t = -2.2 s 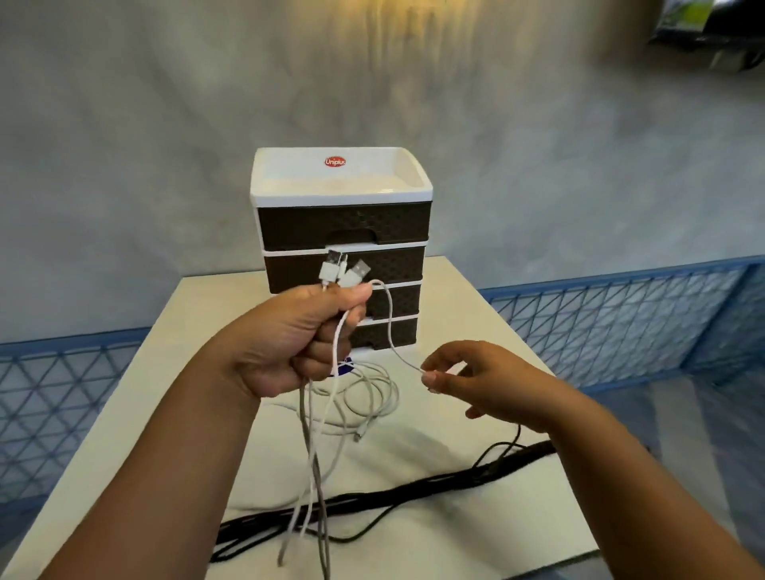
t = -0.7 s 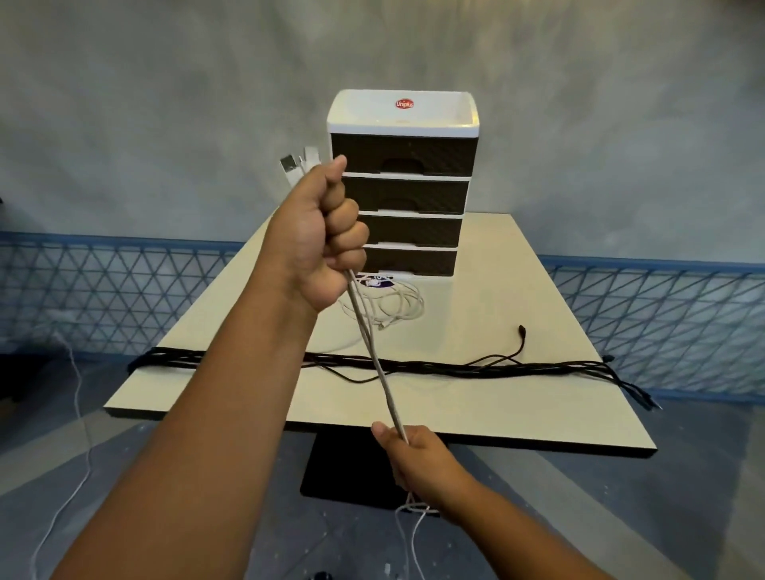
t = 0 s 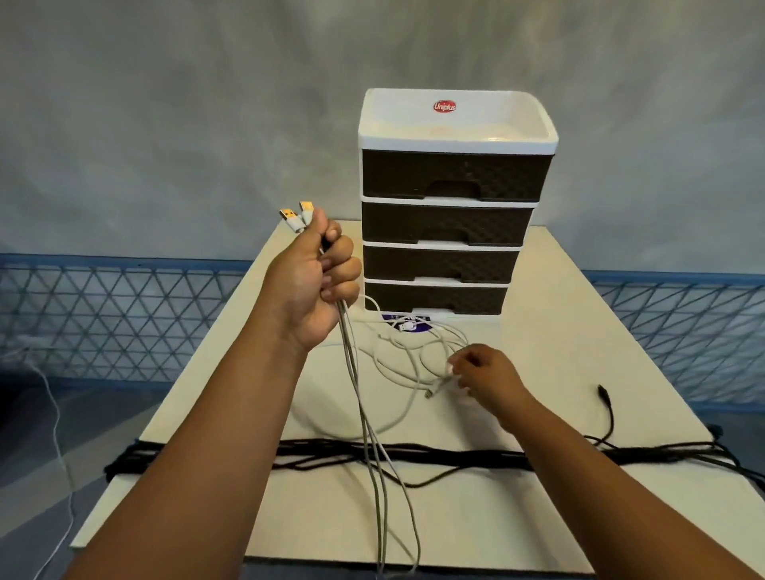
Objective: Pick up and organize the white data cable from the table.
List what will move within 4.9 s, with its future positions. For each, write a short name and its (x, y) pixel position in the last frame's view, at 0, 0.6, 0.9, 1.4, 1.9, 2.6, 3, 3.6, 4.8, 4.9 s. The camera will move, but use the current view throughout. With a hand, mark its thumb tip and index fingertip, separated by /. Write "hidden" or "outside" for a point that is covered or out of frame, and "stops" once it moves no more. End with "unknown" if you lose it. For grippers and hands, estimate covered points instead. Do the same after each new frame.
bunch of white data cables: (356, 383) (333, 339) (342, 329) (346, 316) (324, 326) (342, 332) (338, 336) (303, 316) outside outside
white data cable: (400, 371) (417, 355) (399, 289) (359, 343) (413, 317) (395, 288) (398, 281) (442, 158) (705, 322) outside
left hand: (319, 215)/(339, 241) (332, 217)/(337, 235) (346, 209)/(352, 232) (351, 206)/(356, 228) (289, 183)/(295, 202) (359, 188)/(381, 218) (380, 226)/(368, 238) (328, 193)/(323, 205) (510, 530)/(439, 529) (522, 502)/(475, 566)
right hand: (455, 359)/(448, 365) (465, 286)/(465, 294) (473, 175)/(456, 184) (351, 283)/(344, 293) (430, 312)/(429, 315) (376, 199)/(364, 186) (394, 253)/(385, 215) (470, 212)/(456, 232) outside/(758, 434) outside

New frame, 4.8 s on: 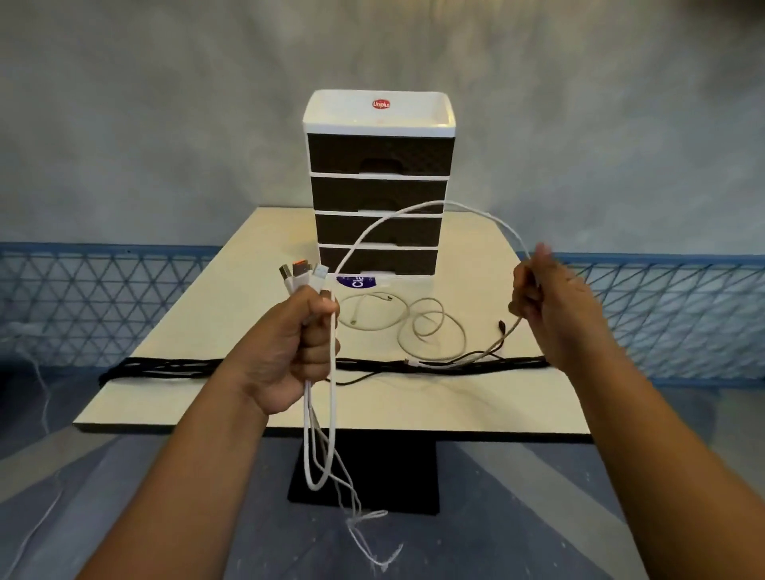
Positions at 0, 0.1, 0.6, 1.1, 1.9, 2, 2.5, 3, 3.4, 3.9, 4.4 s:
bunch of white data cables: (313, 419) (312, 427) (269, 429) (320, 409) (330, 330) (321, 325) (301, 270) (292, 279) (294, 269) (285, 257) (291, 258)
white data cable: (460, 207) (482, 181) (383, 396) (421, 416) (334, 361) (327, 354) hidden hidden hidden hidden hidden
white data cable: (412, 321) (412, 321) (412, 321) (412, 321) (412, 321) (412, 321) (412, 321) (412, 321) (400, 343) (378, 304) (390, 316)
left hand: (337, 311)/(303, 319) (345, 297)/(314, 324) (258, 214)/(263, 265) (317, 217)/(313, 264) (318, 166)/(323, 203) (296, 153)/(307, 187) (250, 115)/(264, 137) (266, 149)/(280, 165) (285, 156)/(289, 169) (285, 136)/(319, 177) (303, 140)/(296, 170)
right hand: (536, 243)/(512, 284) (569, 222)/(551, 267) (450, 446)/(444, 472) (414, 371)/(403, 359) (301, 393)/(315, 401) (309, 390)/(321, 407) (297, 352)/(321, 378) (372, 296)/(365, 289) (382, 292)/(382, 295) (312, 150)/(300, 159) (360, 177)/(363, 180)

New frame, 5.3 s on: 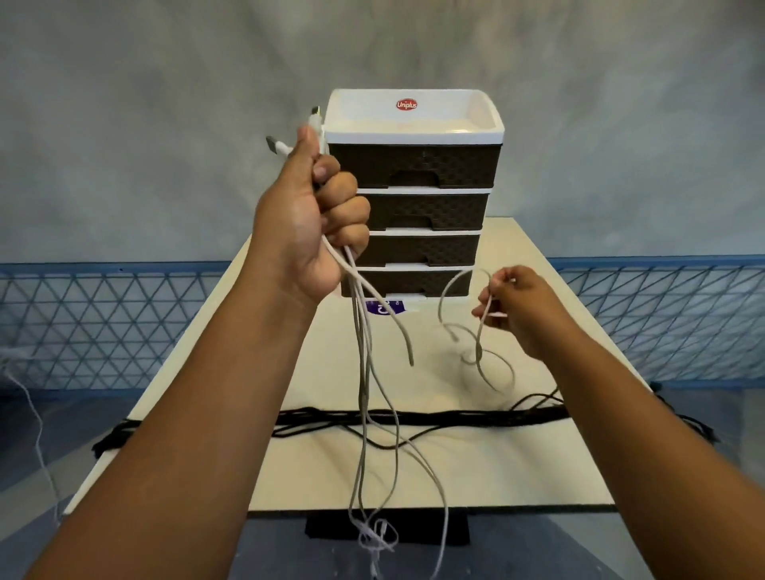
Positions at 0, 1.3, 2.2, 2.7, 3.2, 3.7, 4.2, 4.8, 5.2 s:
bunch of white data cables: (365, 359) outside outside (390, 475) outside (607, 527) outside outside (409, 512)
white data cable: (476, 341) outside hidden hidden hidden hidden hidden hidden hidden
left hand: (307, 133)/(322, 184) (512, 331)/(490, 447) (359, 289)/(370, 410) (144, 285)/(134, 354) (296, 558)/(523, 451) (399, 492)/outside (547, 462)/(633, 506) (348, 340)/(380, 481) (261, 282)/(261, 415)
right hand: (497, 280)/(487, 283) outside/(495, 579) outside/(463, 527) (476, 557)/outside (507, 438)/(551, 528) (587, 463)/(621, 537) outside outside (572, 519)/(593, 569)

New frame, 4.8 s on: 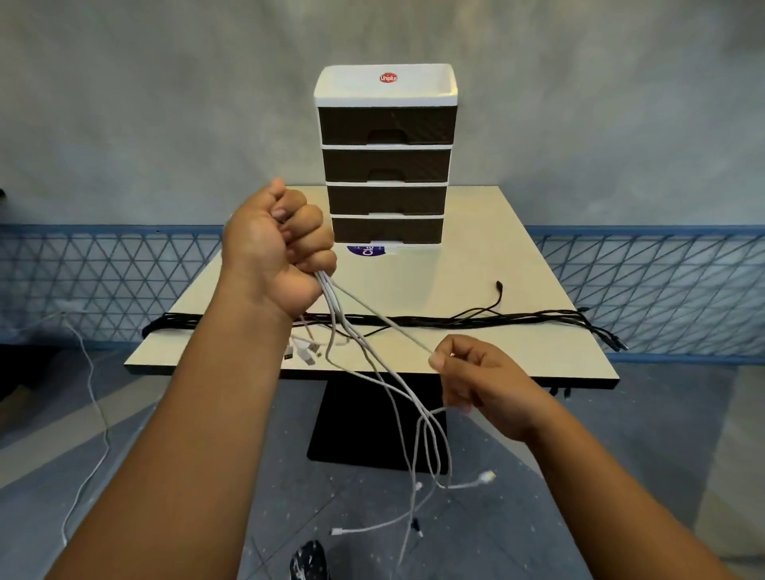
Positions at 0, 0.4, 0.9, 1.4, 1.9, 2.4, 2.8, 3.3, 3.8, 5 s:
bunch of white data cables: (347, 329) (329, 304) (349, 309) (325, 306) (308, 301) (314, 316) (310, 326) (302, 315) (318, 330) (388, 312)
left hand: (286, 184)/(284, 220) (239, 146)/(231, 181) (272, 167)/(274, 199) (207, 159)/(199, 190) (219, 163)/(213, 196) (220, 170)/(212, 204) (221, 183)/(218, 218) (220, 190)/(219, 220) (244, 191)/(243, 221) (339, 162)/(334, 196)
right hand: (428, 363)/(440, 372) (461, 356)/(476, 392) (472, 367)/(469, 435) (479, 399)/(478, 386) (508, 374)/(504, 403) (480, 442)/(496, 464) (484, 440)/(491, 460) (447, 390)/(444, 394) (450, 347)/(442, 324) (364, 327)/(374, 331)

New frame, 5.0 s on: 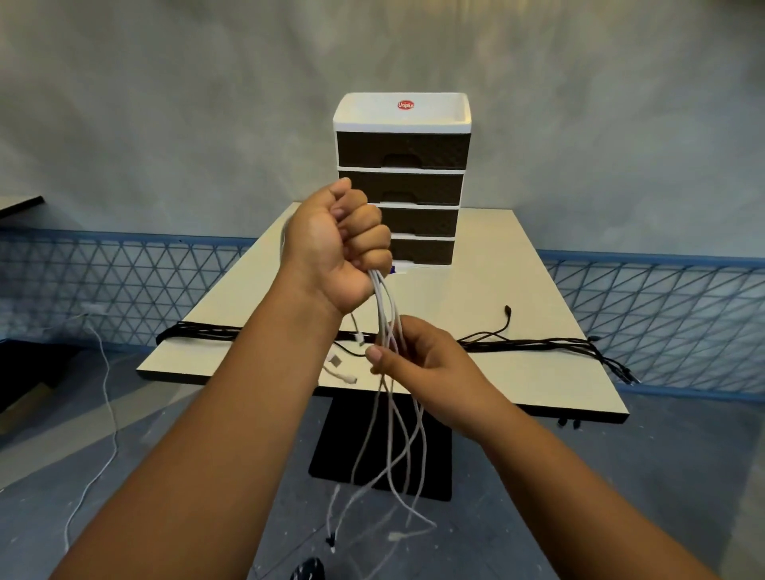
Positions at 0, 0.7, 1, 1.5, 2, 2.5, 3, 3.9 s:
bunch of white data cables: (387, 335) (383, 326) (386, 321) (389, 418) (412, 382) (439, 405) (445, 395) (389, 429)
left hand: (348, 189)/(340, 222) (292, 153)/(275, 176) (285, 138)/(269, 161) (434, 289)/(394, 321) (464, 419)/(419, 435) (462, 473)/(426, 485) (463, 455)/(435, 460) (353, 291)/(376, 302)
right hand: (363, 348)/(374, 352) (423, 453)/(445, 475) (437, 446)/(455, 468) (439, 344)/(406, 362) (416, 318)/(391, 363) (446, 290)/(431, 299) (452, 281)/(442, 298) (357, 335)/(364, 359)

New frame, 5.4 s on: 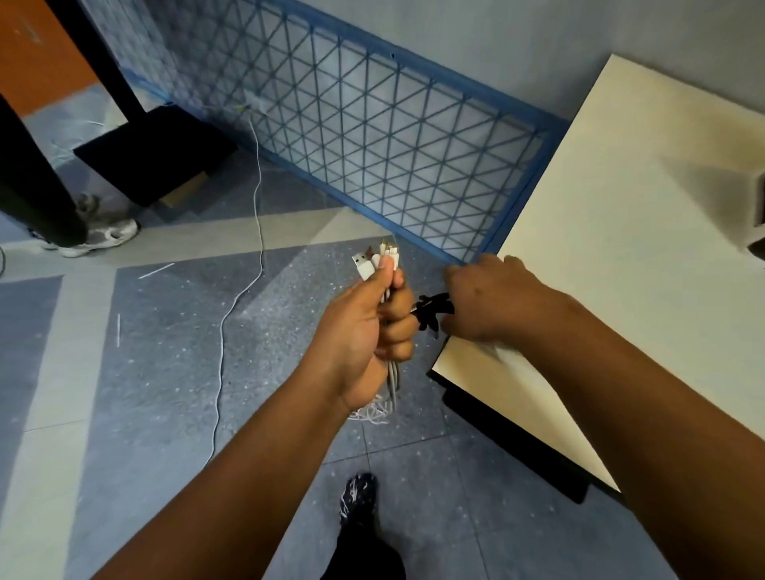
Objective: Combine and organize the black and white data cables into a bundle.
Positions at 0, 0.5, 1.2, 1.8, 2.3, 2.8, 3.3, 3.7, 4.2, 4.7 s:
bunch of white data cables: (392, 371) (376, 353) (429, 356) (400, 410) (408, 412) (521, 522) outside hidden hidden hidden
bunch of black data cables: (433, 309) (424, 303) (608, 411) (571, 388) (582, 412) (651, 518) outside hidden hidden hidden
left hand: (387, 258)/(399, 286) (375, 244)/(383, 270) (462, 216)/(482, 241) (461, 218)/(486, 238) (445, 216)/(457, 246) (578, 234)/(515, 294) unknown
right hand: (434, 315)/(448, 292) (447, 305)/(443, 300) (454, 248)/(460, 197) (411, 292)/(416, 251) (437, 319)/(468, 300) (587, 496)/(629, 508) outside outside unknown

